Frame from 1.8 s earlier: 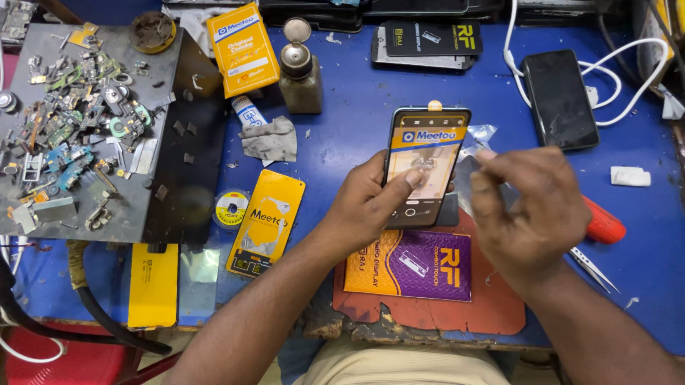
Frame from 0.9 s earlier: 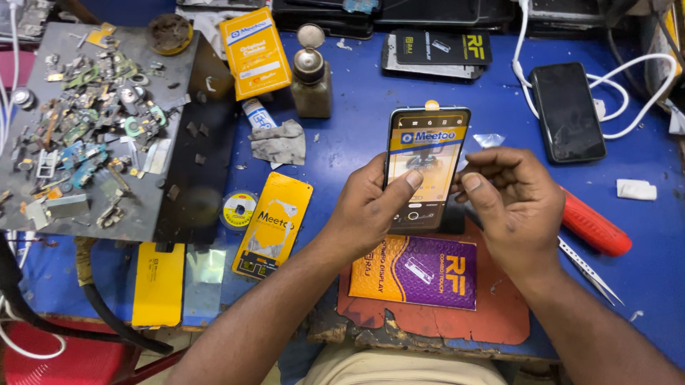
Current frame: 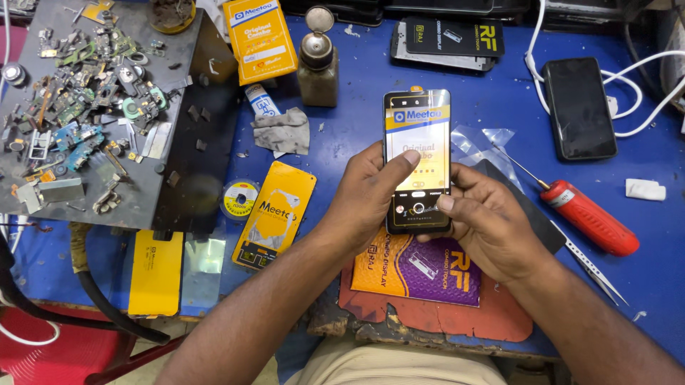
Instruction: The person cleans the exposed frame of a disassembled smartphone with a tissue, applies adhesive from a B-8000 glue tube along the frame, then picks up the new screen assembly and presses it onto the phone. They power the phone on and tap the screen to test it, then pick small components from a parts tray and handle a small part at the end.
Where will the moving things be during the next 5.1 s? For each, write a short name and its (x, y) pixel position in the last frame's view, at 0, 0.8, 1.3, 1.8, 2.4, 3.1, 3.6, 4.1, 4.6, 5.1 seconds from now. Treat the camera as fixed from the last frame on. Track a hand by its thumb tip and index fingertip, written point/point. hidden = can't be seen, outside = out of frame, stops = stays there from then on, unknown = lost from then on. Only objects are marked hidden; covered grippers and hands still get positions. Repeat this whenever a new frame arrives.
smartphone with exposed back: (417, 161) (437, 176) (445, 183) (448, 184) (506, 168) (421, 269) (423, 267) stops
left hand: (413, 154)/(428, 153) (426, 181)/(436, 152) (438, 190)/(428, 106) (443, 192)/(434, 106) (388, 132)/(385, 76) (285, 256)/(282, 227) (215, 282)/(215, 273) (224, 272)/(225, 261) (213, 266)/(217, 256) (254, 243)/(253, 238)
right hand: (445, 198)/(421, 168) (489, 171)/(414, 173) (499, 173)/(423, 171) (500, 171)/(428, 171) (562, 183)/(466, 158) (419, 300)/(417, 242) (463, 295)/(472, 263) (472, 293)/(472, 284) (461, 305)/(458, 297) (434, 267)/(432, 252)

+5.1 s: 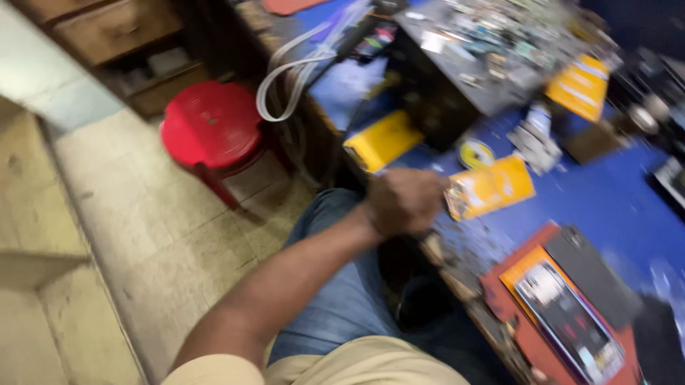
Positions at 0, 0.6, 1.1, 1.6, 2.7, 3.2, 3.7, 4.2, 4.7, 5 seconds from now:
wooden drawer: (120, 28) (120, 28) (116, 18) (130, 38) (123, 31) (103, 10) outside hidden hidden hidden
white plastic bag of tissues: hidden hidden hidden (113, 16) (158, 84) (219, 79) (232, 60) (416, 270) (479, 354) outside
left hand: (435, 190)/(441, 187) (160, 25)/(152, 9) (139, 32)/(125, 12) (170, 65)/(160, 65) (128, 49)/(137, 49) (200, 60)/(201, 49) (199, 42)/(200, 35) (410, 232)/(410, 222) (489, 335)/(501, 327) (508, 368)/(518, 357)
right hand: (533, 336)/(548, 323) outside (242, 16)/(223, 10) (243, 23)/(228, 17) (235, 14)/(226, 11) unknown

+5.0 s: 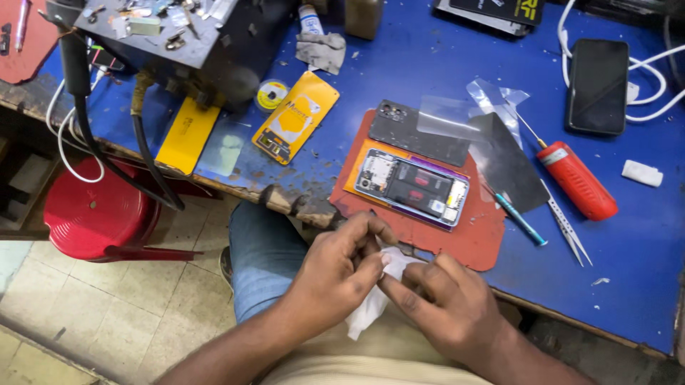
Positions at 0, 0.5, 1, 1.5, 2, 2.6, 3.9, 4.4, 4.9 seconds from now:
white plastic bag of tissues: (381, 283) (397, 311) (458, 309) (455, 209) (418, 183) (360, 178) (381, 108) (342, 81) (306, 56)
small white tissue: hidden hidden hidden hidden hidden hidden (430, 117) (500, 161) (438, 186)
left hand: (383, 256)/(387, 242) (399, 278)/(410, 259) (445, 312)/(475, 274) (450, 229)/(444, 180) (406, 183)/(400, 168) (326, 167)/(336, 161) (385, 109)/(384, 91) (329, 58)/outside (405, 185)/(409, 182)
right hand: (405, 298)/(383, 274) (423, 319)/(411, 290) (471, 351)/(461, 332) (486, 240)/(482, 220) (442, 192)/(447, 177) (390, 182)/(395, 173) (467, 119)/(464, 121) (532, 123)/(531, 125) (482, 177)/(478, 167)

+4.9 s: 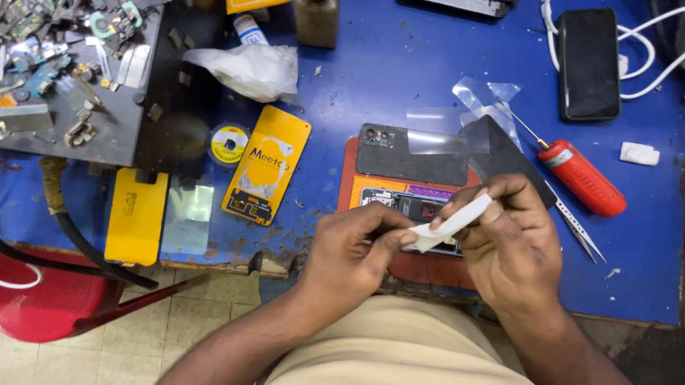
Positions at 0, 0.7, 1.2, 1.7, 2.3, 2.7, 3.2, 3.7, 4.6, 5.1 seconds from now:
small white tissue: (449, 224) (437, 316) (394, 237) (399, 242) (399, 242) (399, 242) (390, 242) (387, 239) stops
left hand: (416, 233)/(417, 225) (404, 295)/(401, 289) (373, 252)/(379, 179) (373, 257)/(377, 179) stops
right hand: (496, 205)/(488, 192) (443, 298)/(449, 289) (405, 263)/(398, 238) (407, 266)/(401, 240) (408, 264)/(402, 238) (408, 267)/(402, 240) (404, 258)/(396, 240) (398, 263)/(389, 239) stops

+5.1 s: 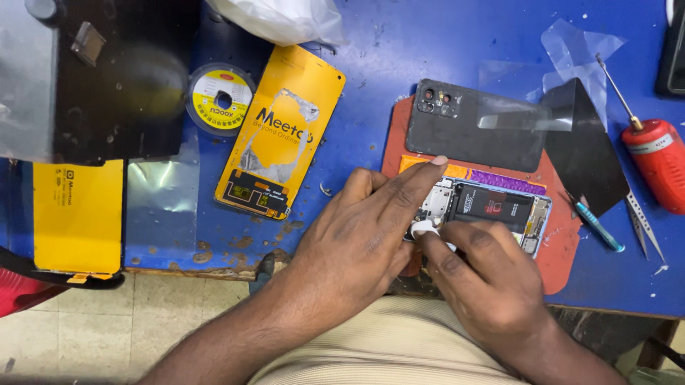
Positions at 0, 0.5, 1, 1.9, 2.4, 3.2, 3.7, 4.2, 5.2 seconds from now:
phone back cover, blue outside and black inside: (476, 126) (476, 126) (476, 126) (476, 126) (476, 126) (476, 126) (483, 125) (435, 118) (483, 235)
small white tissue: (424, 228) (427, 230) (423, 227) (464, 226) (434, 219) (600, 211) (571, 190) (547, 178) (563, 220)
left hand: (407, 256)/(436, 159) (406, 257)/(436, 160) (403, 251)/(435, 158) (414, 259)/(435, 158) (412, 259)/(435, 159) (404, 196)/(404, 127) (412, 140)/(460, 56) (424, 62)/(421, 3) (493, 235)/(510, 158)
right hand: (430, 260)/(429, 233) (429, 257)/(430, 235) (425, 260)/(426, 236) (463, 243)/(460, 224) (440, 250)/(434, 219) (601, 212)/(611, 212) (584, 195)/(589, 175) (558, 181)/(565, 164) (551, 226)/(577, 210)

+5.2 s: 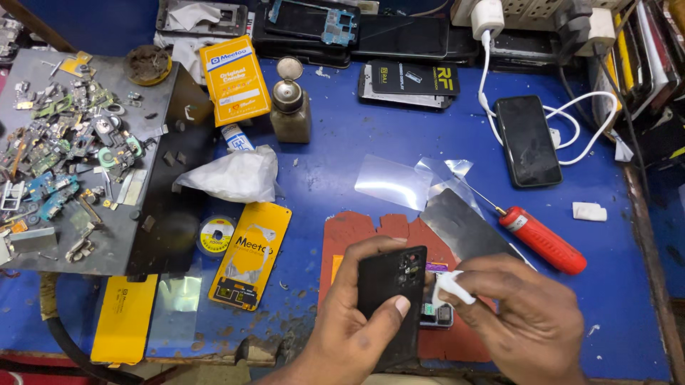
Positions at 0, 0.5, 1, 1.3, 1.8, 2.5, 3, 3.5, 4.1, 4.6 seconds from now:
phone back cover, blue outside and black inside: (390, 305) (415, 309) (462, 321) (454, 323) (434, 317) (408, 287) (427, 318) (455, 325) (447, 328) (368, 309)
small white tissue: (451, 288) (432, 280) (496, 286) (492, 295) (472, 291) (427, 277) (456, 283) hidden hidden (519, 253)
left hand: (401, 305)/(397, 247) (415, 323)/(419, 261) (477, 371)/(492, 311) (466, 384)/(482, 311) (431, 359)/(452, 278) (400, 316)/(413, 259) (443, 368)/(430, 284) (474, 384)/(413, 274) outside/(412, 270) (312, 257)/(376, 214)
right hand: (448, 294)/(454, 278) (443, 292)/(441, 274) (494, 302)/(474, 286) (494, 305)/(479, 286) (476, 298)/(488, 286) (440, 288)/(438, 269) (453, 292)/(445, 279) (456, 299)/(457, 290) (468, 300)/(466, 288) (535, 249)/(523, 244)

